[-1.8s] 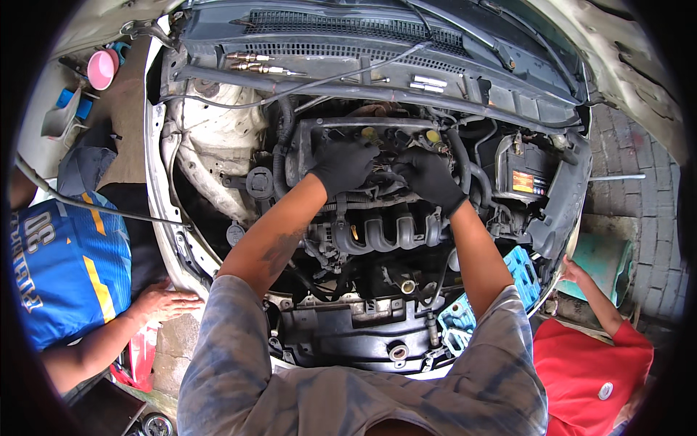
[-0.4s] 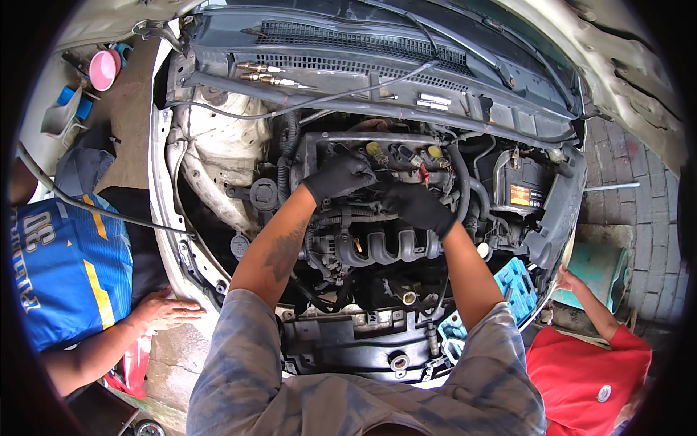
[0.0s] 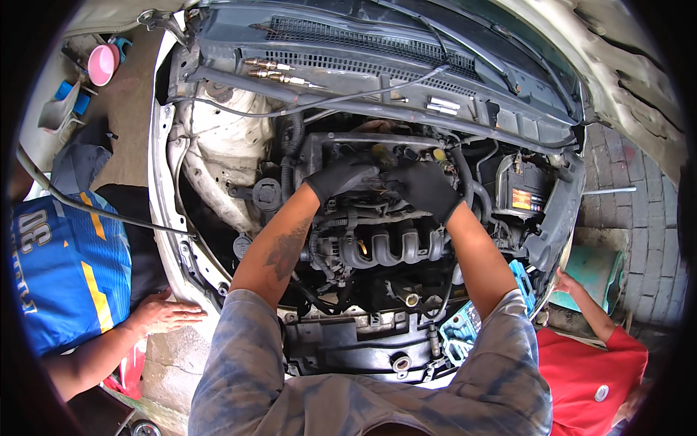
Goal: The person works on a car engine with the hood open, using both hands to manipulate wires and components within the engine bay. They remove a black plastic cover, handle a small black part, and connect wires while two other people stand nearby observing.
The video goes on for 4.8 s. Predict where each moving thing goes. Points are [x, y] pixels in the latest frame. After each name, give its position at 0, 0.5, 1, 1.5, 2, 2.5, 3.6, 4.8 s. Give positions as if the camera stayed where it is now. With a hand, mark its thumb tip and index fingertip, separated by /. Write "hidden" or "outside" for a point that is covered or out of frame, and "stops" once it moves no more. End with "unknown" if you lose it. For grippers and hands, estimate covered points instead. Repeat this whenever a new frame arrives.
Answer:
left hand: [370, 172]/[377, 169] [370, 179]/[377, 175] [371, 184]/[374, 178] [371, 186]/[376, 179] [372, 185]/[375, 179] [372, 187]/[374, 181] [373, 176]/[373, 172] [377, 184]/[380, 179]
right hand: [394, 188]/[393, 185] [390, 179]/[389, 177] [390, 174]/[388, 174] [389, 185]/[393, 182] [388, 176]/[391, 168] [396, 191]/[395, 174] [387, 182]/[382, 174] [391, 184]/[388, 178]

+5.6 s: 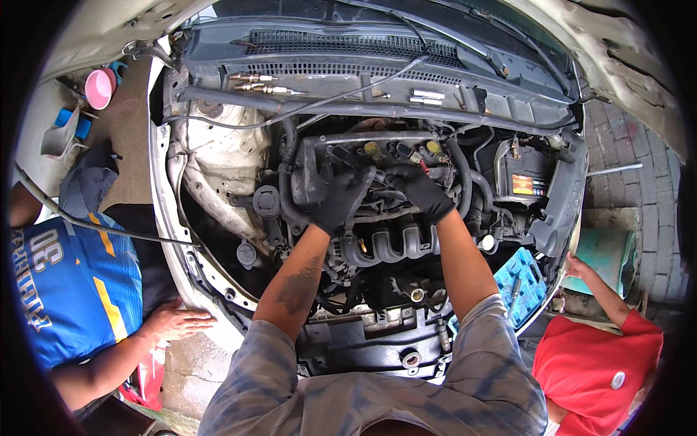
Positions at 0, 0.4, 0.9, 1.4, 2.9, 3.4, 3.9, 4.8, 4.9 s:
left hand: [372, 178]/[372, 175] [375, 187]/[372, 181] [369, 185]/[375, 186] [362, 199]/[366, 196] [370, 348]/[380, 323] [377, 410]/[393, 393] [375, 390]/[369, 372] [342, 343]/[348, 339] [351, 352]/[358, 348]
right hand: [389, 180]/[385, 176] [388, 181]/[383, 177] [384, 181]/[379, 178] [380, 181]/[375, 177] [408, 287]/[395, 287] [409, 329]/[412, 329] [389, 377]/[388, 363] [360, 379]/[365, 355] [368, 381]/[364, 363]

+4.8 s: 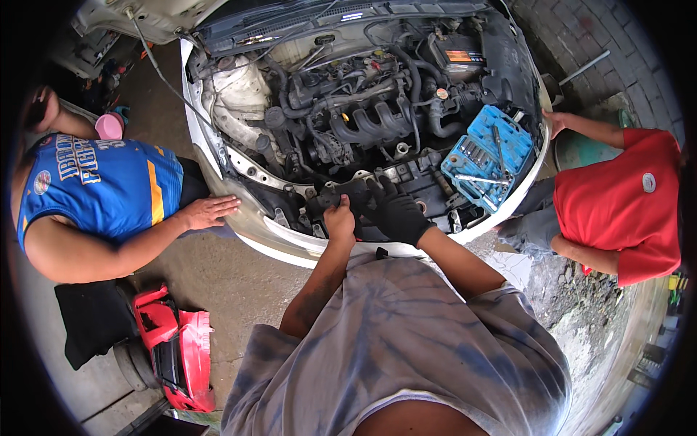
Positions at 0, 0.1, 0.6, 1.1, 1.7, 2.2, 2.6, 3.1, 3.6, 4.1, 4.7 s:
left hand: [347, 193]/[354, 195] [354, 193]/[362, 194] [348, 191]/[355, 193] [359, 191]/[359, 196] [355, 196]/[355, 201] [370, 224]/[349, 213] [338, 133]/[333, 132] [348, 87]/[342, 88] [345, 83]/[346, 88] [336, 87]/[339, 94] [331, 73]/[332, 85]
right hand: [369, 220]/[364, 186] [377, 221]/[366, 194] [376, 232]/[358, 203] [367, 241]/[360, 204] [526, 216]/[495, 182] [438, 205]/[434, 206] [396, 115]/[388, 104] [351, 77]/[347, 74] [348, 77]/[342, 76] [349, 82]/[345, 80] [346, 84]/[346, 81]

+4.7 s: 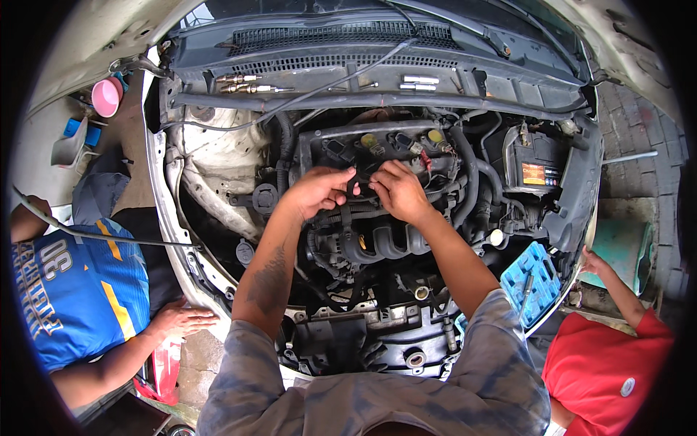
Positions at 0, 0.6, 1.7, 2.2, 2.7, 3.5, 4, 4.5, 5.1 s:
small black wiring connector: [360, 178] [374, 176] [365, 173] [371, 171] [370, 167] [368, 181] [369, 170] [370, 174] [367, 178]
left hand: [356, 169]/[354, 185] [369, 191]/[372, 178] [364, 181]/[369, 174] [368, 177]/[366, 170] [372, 175]/[368, 175] [366, 184]/[366, 183] [366, 170]/[364, 171] [371, 177]/[367, 187] [365, 180]/[362, 190]
right hand: [374, 185]/[375, 180] [377, 177]/[380, 177] [381, 176]/[379, 177] [382, 172]/[378, 172] [378, 169]/[377, 174] [380, 168]/[379, 173] [383, 166]/[381, 170] [377, 169]/[380, 177] [375, 181]/[381, 183]

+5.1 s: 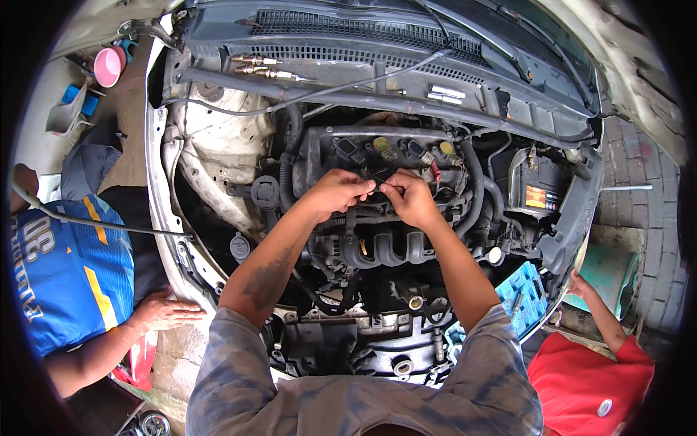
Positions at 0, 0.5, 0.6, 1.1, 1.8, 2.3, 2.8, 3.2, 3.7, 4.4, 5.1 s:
small black wiring connector: [376, 182] [381, 170] [385, 169] [377, 181] [372, 182] [377, 175] [383, 175] [382, 177] [381, 179] [378, 181] [393, 166]
left hand: [375, 184]/[369, 194] [388, 157]/[375, 170] [387, 155]/[377, 162] [372, 191]/[380, 181] [364, 190]/[371, 179] [369, 173]/[371, 166] [376, 177]/[380, 170] [376, 181]/[379, 168] [387, 190]/[372, 181] [371, 190]/[369, 196] [406, 146]/[395, 156]
right hand: [383, 186]/[388, 189] [382, 189]/[385, 189] [385, 187]/[385, 189] [383, 184]/[381, 186] [384, 187]/[381, 183] [389, 178]/[383, 176] [392, 176]/[386, 173] [392, 176]/[386, 175] [392, 175]/[387, 175] [389, 181]/[386, 179] [382, 182]/[382, 181]

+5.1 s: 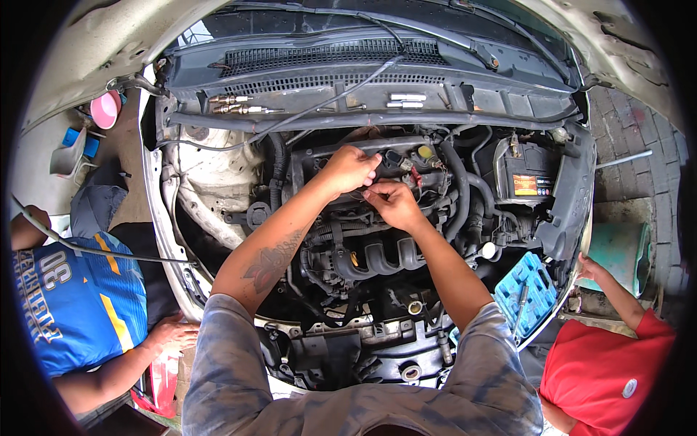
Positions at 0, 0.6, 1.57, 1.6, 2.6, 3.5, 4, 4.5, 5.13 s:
left hand: [379, 157]/[372, 168] [365, 197]/[369, 186] [361, 189]/[369, 180] [361, 189]/[370, 179] [364, 180]/[370, 171] [362, 174]/[370, 166] [362, 175]/[370, 166] [362, 175]/[369, 166] [361, 185]/[366, 180]
right hand: [363, 195]/[364, 194] [370, 192]/[367, 193] [372, 201]/[377, 190] [370, 200]/[376, 189] [368, 190]/[376, 182] [364, 192]/[371, 184] [363, 189]/[374, 178] [366, 191]/[371, 188] [374, 199]/[376, 197]

